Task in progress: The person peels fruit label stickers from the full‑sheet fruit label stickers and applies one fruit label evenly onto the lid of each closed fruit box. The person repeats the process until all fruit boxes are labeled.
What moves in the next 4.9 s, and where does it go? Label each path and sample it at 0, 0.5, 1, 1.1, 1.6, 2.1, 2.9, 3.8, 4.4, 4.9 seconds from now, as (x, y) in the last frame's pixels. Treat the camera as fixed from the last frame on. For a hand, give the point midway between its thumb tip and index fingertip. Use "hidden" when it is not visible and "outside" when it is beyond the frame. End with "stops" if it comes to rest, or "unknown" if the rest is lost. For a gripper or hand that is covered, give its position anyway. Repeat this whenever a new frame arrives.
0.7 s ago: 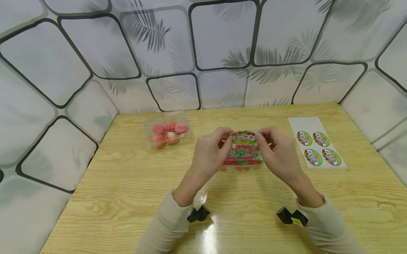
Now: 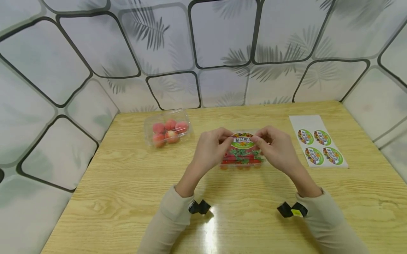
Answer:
right hand: (253, 139) (249, 137) (248, 138) (248, 139) (247, 141) (246, 141) (246, 143) stops

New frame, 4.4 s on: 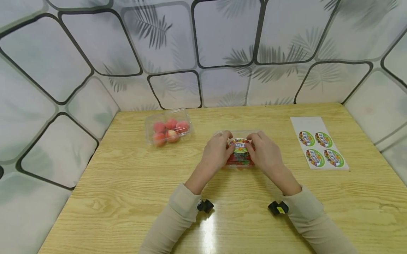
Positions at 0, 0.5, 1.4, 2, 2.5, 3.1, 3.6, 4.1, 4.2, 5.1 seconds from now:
left hand: (234, 142) (234, 145) (235, 146) (234, 150) (235, 151) (228, 154) stops

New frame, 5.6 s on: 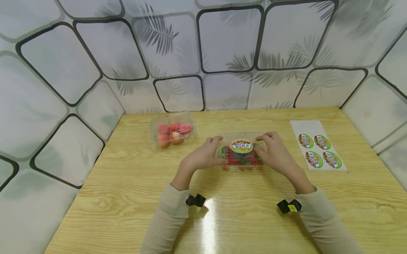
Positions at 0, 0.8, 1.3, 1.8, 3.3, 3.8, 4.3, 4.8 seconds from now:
oval fruit label sticker: (241, 146) (241, 146) (241, 145) (242, 144) (242, 133) (242, 127) (242, 121) (242, 116)
clear box of strawberries: (242, 152) (241, 151) (242, 151) (242, 151) (242, 138) (242, 133) (242, 127) (242, 123)
left hand: (225, 149) (224, 150) (223, 149) (224, 148) (225, 136) (226, 131) (225, 128) (225, 123)
right hand: (256, 144) (254, 146) (254, 150) (254, 149) (254, 136) (253, 131) (254, 126) (254, 122)

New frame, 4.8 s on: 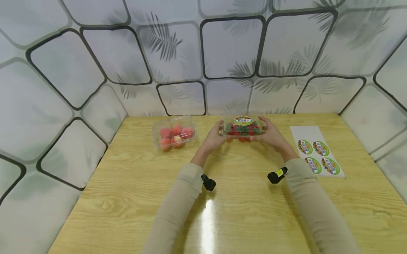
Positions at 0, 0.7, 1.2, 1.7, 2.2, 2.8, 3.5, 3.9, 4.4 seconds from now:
left hand: (226, 128) (226, 123) (226, 123) (226, 123) (224, 125) (220, 136) (212, 139) (200, 135) (178, 127)
right hand: (254, 126) (253, 122) (254, 120) (256, 121) (259, 123) (257, 131) (253, 136) (246, 138) (226, 134)

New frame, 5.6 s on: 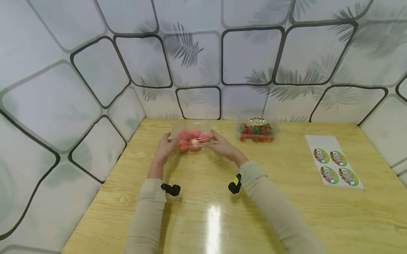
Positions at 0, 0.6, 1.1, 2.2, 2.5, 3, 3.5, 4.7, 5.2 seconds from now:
clear box of peaches: (192, 137) (196, 137) (204, 138) (228, 149) (234, 155) (239, 162) stops
left hand: (174, 135) (176, 134) (183, 135) (204, 142) (208, 148) (214, 151) (217, 151) stops
right hand: (208, 136) (212, 136) (227, 133) (254, 147) (258, 151) (264, 159) stops

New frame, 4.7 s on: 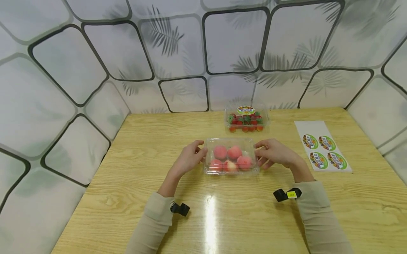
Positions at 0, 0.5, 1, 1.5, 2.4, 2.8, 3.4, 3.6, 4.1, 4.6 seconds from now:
white sheet of fruit stickers: (322, 145) (322, 145) (322, 145) (322, 145) (321, 144) (320, 144) (318, 144) (317, 143) (314, 142) (304, 138)
right hand: (254, 149) (254, 149) (254, 148) (276, 134) (318, 133) (317, 137) (315, 136) (316, 136) (315, 135) (311, 128)

